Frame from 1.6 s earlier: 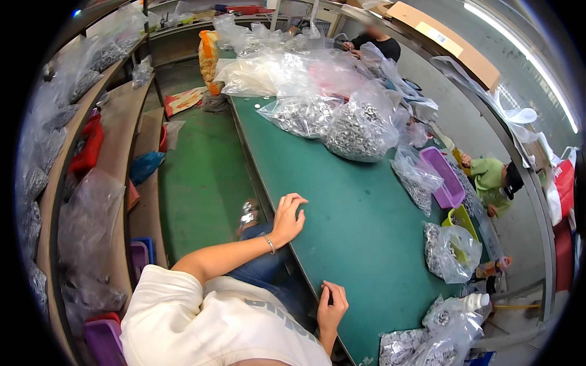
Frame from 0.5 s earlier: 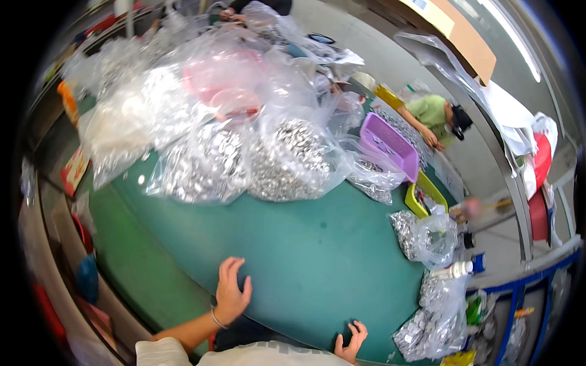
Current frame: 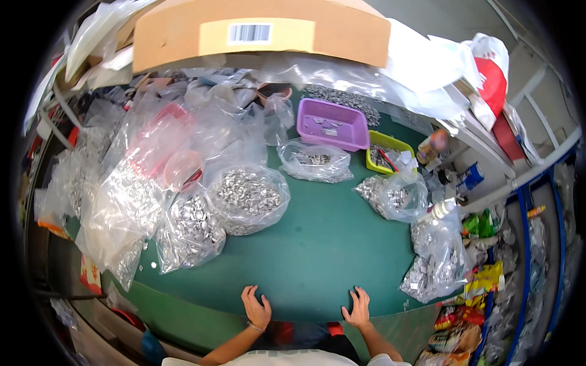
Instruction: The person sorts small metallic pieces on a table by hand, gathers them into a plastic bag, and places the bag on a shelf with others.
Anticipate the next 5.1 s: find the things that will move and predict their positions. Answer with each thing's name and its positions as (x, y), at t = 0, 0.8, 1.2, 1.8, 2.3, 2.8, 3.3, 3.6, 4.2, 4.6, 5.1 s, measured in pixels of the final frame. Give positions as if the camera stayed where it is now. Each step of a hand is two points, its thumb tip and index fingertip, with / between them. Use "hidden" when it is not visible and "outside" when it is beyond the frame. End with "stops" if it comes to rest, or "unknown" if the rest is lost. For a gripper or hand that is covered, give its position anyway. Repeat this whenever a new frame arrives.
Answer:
clear bag of small metal pieces: (394, 195) (394, 195) (382, 198) (378, 235) (385, 235) (387, 232) (392, 231) (402, 228) (394, 247) (402, 253) (352, 289)
small white paper label: hidden hidden hidden (384, 179) (369, 179) (421, 207) hidden hidden hidden hidden hidden
left hand: (262, 297)/(255, 287) (260, 295)/(252, 285) (289, 276)/(280, 262) (363, 233)/(358, 226) (369, 244)/(362, 230) (372, 248)/(358, 239) (371, 239)/(372, 238) (393, 226)/(395, 222) (388, 233)/(385, 225) (387, 240)/(391, 238) (327, 291)/(329, 284)
right hand: (343, 308)/(352, 292) (353, 282)/(366, 265) (372, 221)/(370, 221) (389, 254)/(386, 251) (366, 183)/(370, 179) (417, 212)/(420, 208) (416, 255)/(415, 249) (411, 235)/(409, 233) (410, 245)/(405, 242) (440, 230)/(437, 228) (402, 243)/(398, 240)

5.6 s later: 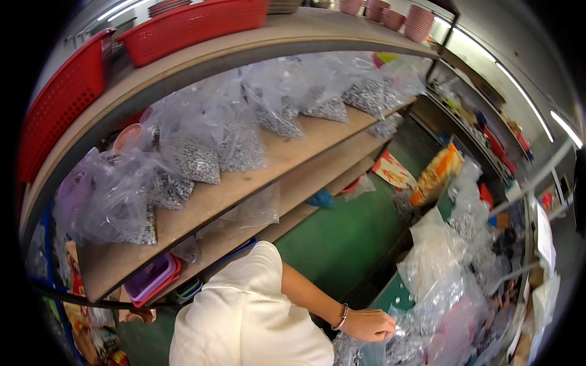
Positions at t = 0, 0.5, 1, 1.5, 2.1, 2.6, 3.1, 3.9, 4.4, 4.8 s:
clear bag of small metal pieces: (359, 350) (368, 278) (312, 252) (327, 250) (337, 249) (327, 228) (347, 230) (391, 134) (399, 99) (390, 90)
left hand: (381, 334)/(381, 336) (393, 274)/(392, 281) (369, 235)/(371, 234) (334, 283)/(329, 228) (355, 243)/(353, 234) (364, 233)/(361, 226) (377, 235)/(374, 217) (380, 119)/(382, 122) (377, 66)/(372, 67) (356, 84)/(348, 87)
right hand: outside (411, 298)/(414, 294) (352, 236)/(349, 228) (349, 230)/(350, 236) (368, 225)/(366, 226) (337, 259)/(353, 224) (359, 231)/(352, 224) (419, 98)/(404, 96) (419, 76)/(422, 79) (402, 63)/(401, 66)

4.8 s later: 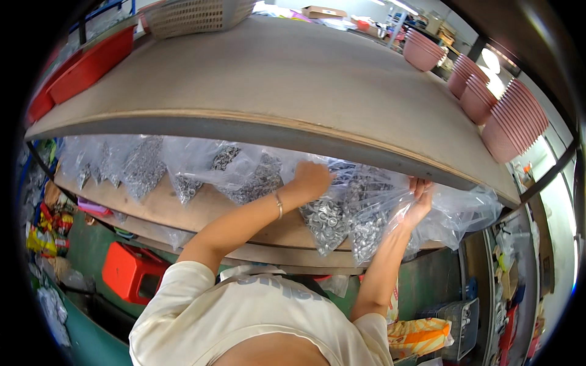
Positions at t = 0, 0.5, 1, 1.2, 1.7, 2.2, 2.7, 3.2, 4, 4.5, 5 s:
clear bag of small metal pieces: (380, 215) (371, 217) (368, 232) (368, 230) (364, 229) hidden hidden hidden hidden hidden hidden
left hand: (336, 174)/(324, 172) (326, 186)/(316, 184) (325, 187)/(318, 184) (327, 186)/(320, 184) (332, 187)/(329, 173) (236, 233)/(244, 215) (128, 271)/(121, 261) (110, 329)/(107, 329) (80, 343)/(80, 345) (75, 337)/(75, 342) (75, 343)/(75, 343)
right hand: (432, 181)/(425, 185) (398, 112)/(390, 104) (374, 101)/(368, 99) (368, 98)/(362, 97) (351, 98)/(353, 96) (215, 182)/(221, 168) (116, 237)/(114, 230) (116, 284)/(115, 284) (114, 277)/(116, 273) (113, 278)/(115, 275) (110, 285)/(113, 281)

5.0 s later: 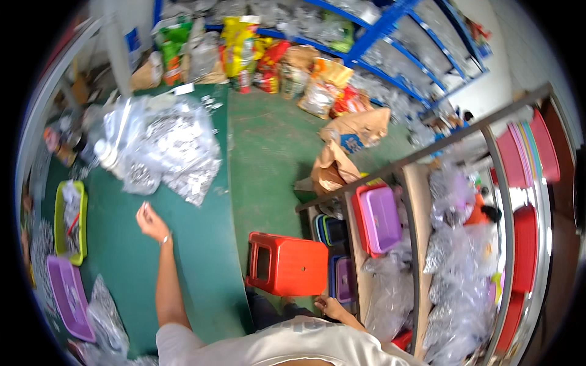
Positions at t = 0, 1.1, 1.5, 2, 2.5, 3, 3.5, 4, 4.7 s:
small clear bag with a few metal pieces: (140, 178) (136, 180) (147, 223) (164, 236) (185, 251) (340, 274) (390, 235) (440, 195) (429, 203)
left hand: (146, 204)/(145, 202) (123, 194)/(123, 191) (137, 240)/(137, 237) (150, 240)/(137, 235) (140, 242)/(142, 241) (355, 261)/(354, 260) (403, 254)/(415, 235) (285, 267)/(285, 257) (290, 273)/(289, 266)
right hand: (314, 303)/(316, 300) (311, 304)/(313, 301) (302, 299)/(303, 295) (180, 236)/(186, 234) (210, 241)/(211, 250) (336, 265)/(332, 262) (421, 207)/(411, 209) (460, 186)/(454, 185) (461, 209)/(457, 205)

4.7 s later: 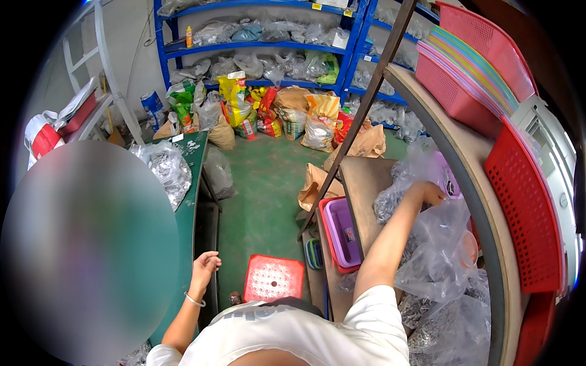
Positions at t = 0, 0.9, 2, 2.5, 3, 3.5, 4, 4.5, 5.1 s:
small clear bag with a few metal pieces: (396, 197) (392, 209) hidden hidden hidden hidden hidden hidden hidden
left hand: (214, 259)/(217, 254) (195, 233)/(187, 233) (169, 237)/(169, 234) (180, 317)/(177, 315) (130, 354)/(132, 357) (121, 345)/(121, 347) outside outside outside
right hand: (445, 195)/(440, 192) (369, 155)/(387, 156) (245, 260)/(245, 258) (247, 282)/(250, 285) (160, 291)/(158, 286) (121, 309)/(123, 307) (128, 299)/(129, 298) (156, 353)/(156, 344) (151, 358)/(159, 360)

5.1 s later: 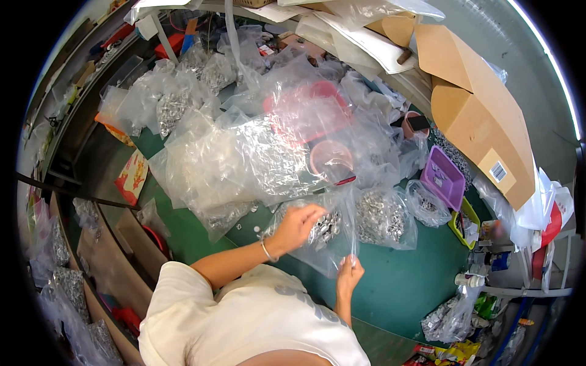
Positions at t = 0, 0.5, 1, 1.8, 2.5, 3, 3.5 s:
clear bag of round metal discs: (316, 231) (339, 262) (329, 252) (324, 259) (308, 296) (215, 282) (97, 279)
left hand: (321, 214)/(327, 213) (331, 264)/(339, 265) (313, 236)/(319, 226) (363, 283)/(367, 285) (264, 291)/(268, 280) (196, 273)/(210, 265) (106, 303)/(106, 286)
right hand: (350, 255)/(342, 263) (383, 285)/(370, 295) (352, 276)/(346, 287) (307, 269)/(328, 240) (275, 274)/(276, 249) (187, 255)/(187, 243) (62, 237)/(63, 233)

